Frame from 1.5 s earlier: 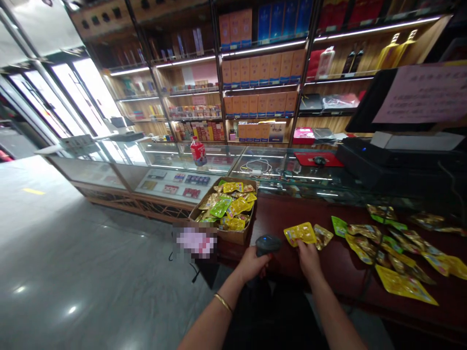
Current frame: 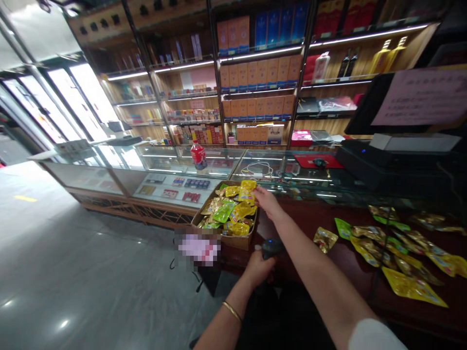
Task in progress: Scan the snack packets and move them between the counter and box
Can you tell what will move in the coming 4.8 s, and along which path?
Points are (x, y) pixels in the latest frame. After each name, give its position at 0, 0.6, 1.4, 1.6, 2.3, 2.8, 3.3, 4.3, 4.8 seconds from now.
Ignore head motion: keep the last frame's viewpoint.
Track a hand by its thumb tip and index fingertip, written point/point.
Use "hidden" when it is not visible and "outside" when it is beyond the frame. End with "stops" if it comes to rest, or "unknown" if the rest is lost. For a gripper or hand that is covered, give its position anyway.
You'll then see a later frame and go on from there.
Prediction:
gold snack packet: (325, 239) (317, 232) (305, 234) (300, 235) (295, 238) (259, 195) hidden hidden hidden
green snack packet: (343, 228) (343, 228) (343, 228) (343, 228) (343, 228) (343, 228) (343, 228) (311, 235) (316, 236)

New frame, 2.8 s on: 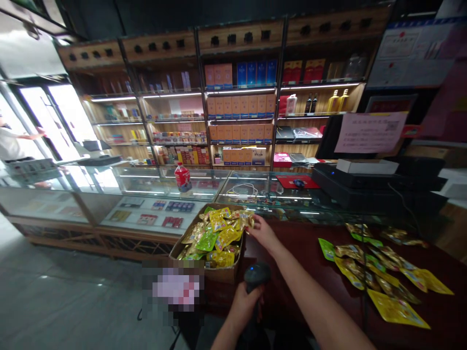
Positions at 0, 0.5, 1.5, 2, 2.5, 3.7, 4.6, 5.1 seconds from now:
dark handheld barcode scanner: (257, 276) (259, 277) (261, 276) (266, 285) (269, 284) (263, 278) (266, 284) (265, 282)
green snack packet: (327, 249) (327, 249) (302, 261) (307, 262) (300, 261) hidden hidden hidden
yellow snack packet: (350, 273) (350, 273) (350, 273) (350, 273) (350, 273) (332, 270) (302, 262) (296, 260)
left hand: (265, 283)/(262, 299) (266, 286)/(263, 299) (270, 287)/(264, 301) (275, 300)/(267, 310) (275, 297)/(268, 305) (272, 292)/(266, 301) (275, 298)/(266, 311) (273, 294)/(267, 300)
right hand: (246, 228)/(251, 217) (293, 237)/(296, 229) (299, 266)/(304, 255) (306, 267)/(305, 263) (300, 264)/(299, 260) (340, 278)/(327, 260) (304, 254)/(300, 248) (299, 250)/(299, 244)

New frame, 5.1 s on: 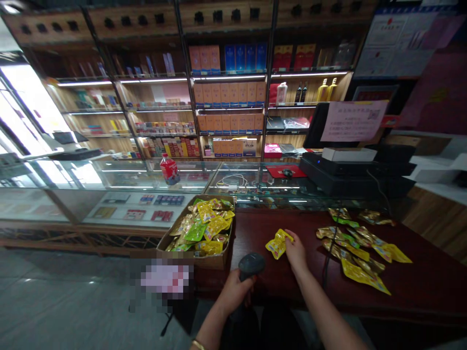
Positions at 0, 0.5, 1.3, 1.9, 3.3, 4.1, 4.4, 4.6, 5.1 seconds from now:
dark handheld barcode scanner: (251, 265) (249, 267) (250, 262) (249, 261) (247, 258) (254, 251) (249, 252) (245, 258) (238, 264)
gold snack packet: (333, 249) (333, 249) (333, 249) (274, 239) (275, 238) (275, 239) (275, 240) (268, 229) (197, 246)
left hand: (258, 276)/(253, 281) (257, 276)/(252, 279) (258, 273)/(251, 284) (257, 273)/(251, 284) (258, 271)/(251, 284) (262, 261)/(256, 272) (257, 261)/(252, 274) (253, 264)/(250, 277) (253, 266)/(249, 274)

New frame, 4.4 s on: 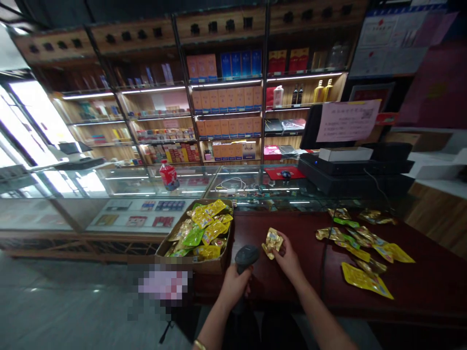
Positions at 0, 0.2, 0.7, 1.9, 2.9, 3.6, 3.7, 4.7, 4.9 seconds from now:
dark handheld barcode scanner: (246, 257) (243, 262) (236, 269) (243, 258) (241, 263) (239, 267) (237, 271) (242, 258) (243, 259)
gold snack packet: (272, 243) (266, 233) (194, 252) hidden hidden hidden hidden hidden hidden
gold snack packet: (326, 234) (326, 234) (326, 234) (276, 245) (272, 247) (196, 245) (195, 248) (201, 245) (201, 245)
green snack packet: (350, 240) (350, 240) (350, 240) (350, 240) (350, 240) (350, 240) (350, 240) (322, 233) (300, 235)
right hand: (273, 249)/(276, 233) (265, 237)/(274, 220) (207, 252)/(190, 245) (275, 250)/(282, 238) (273, 256)/(278, 235) (206, 248)/(198, 235) (205, 251)/(196, 239) (308, 233)/(317, 232) (300, 234)/(313, 227)

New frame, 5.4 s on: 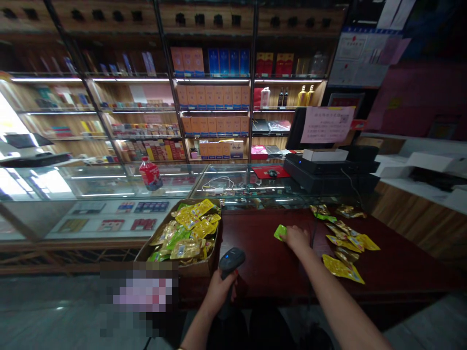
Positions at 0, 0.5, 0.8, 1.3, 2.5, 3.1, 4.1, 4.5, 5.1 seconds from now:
green snack packet: (281, 233) (263, 241) (264, 240) (235, 219) (219, 230) (192, 214) (198, 222) stops
gold snack packet: (319, 209) (319, 209) (319, 209) (319, 209) (319, 209) (319, 209) (301, 214) (293, 215) (269, 241)
green snack packet: (326, 218) (326, 218) (326, 218) (326, 218) (326, 218) (326, 218) (313, 221) (308, 222) (297, 249)
left hand: (238, 267)/(235, 282) (244, 274)/(239, 286) (244, 273)/(237, 287) (243, 273)/(239, 282) (241, 275)/(236, 286) (240, 280)/(238, 283) unknown
right hand: (279, 234)/(280, 229) (267, 237)/(268, 237) (268, 236)/(268, 238) (237, 219)/(238, 219) (239, 232)/(241, 220) (182, 222)/(186, 213) unknown

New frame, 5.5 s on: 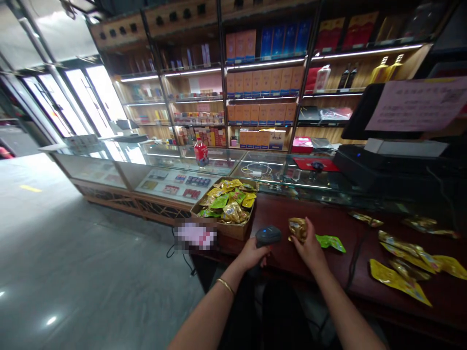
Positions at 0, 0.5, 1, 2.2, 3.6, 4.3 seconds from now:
dark handheld barcode scanner: (268, 236) (265, 236) (266, 236) (264, 234) (278, 239) (263, 230)
gold snack packet: (298, 229) (297, 231) (302, 229) (249, 183) hidden hidden
green snack packet: (331, 243) (331, 243) (331, 243) (331, 243) (300, 231) (267, 193)
left hand: (274, 247)/(269, 254) (270, 248)/(266, 255) (272, 246)/(268, 251) (268, 241)/(263, 250) (283, 252)/(278, 257) (271, 236)/(266, 244)
right hand: (292, 234)/(304, 218) (293, 235)/(303, 220) (296, 234)/(310, 223) (250, 179)/(250, 178) (300, 232)/(313, 220) (271, 190)/(275, 186)

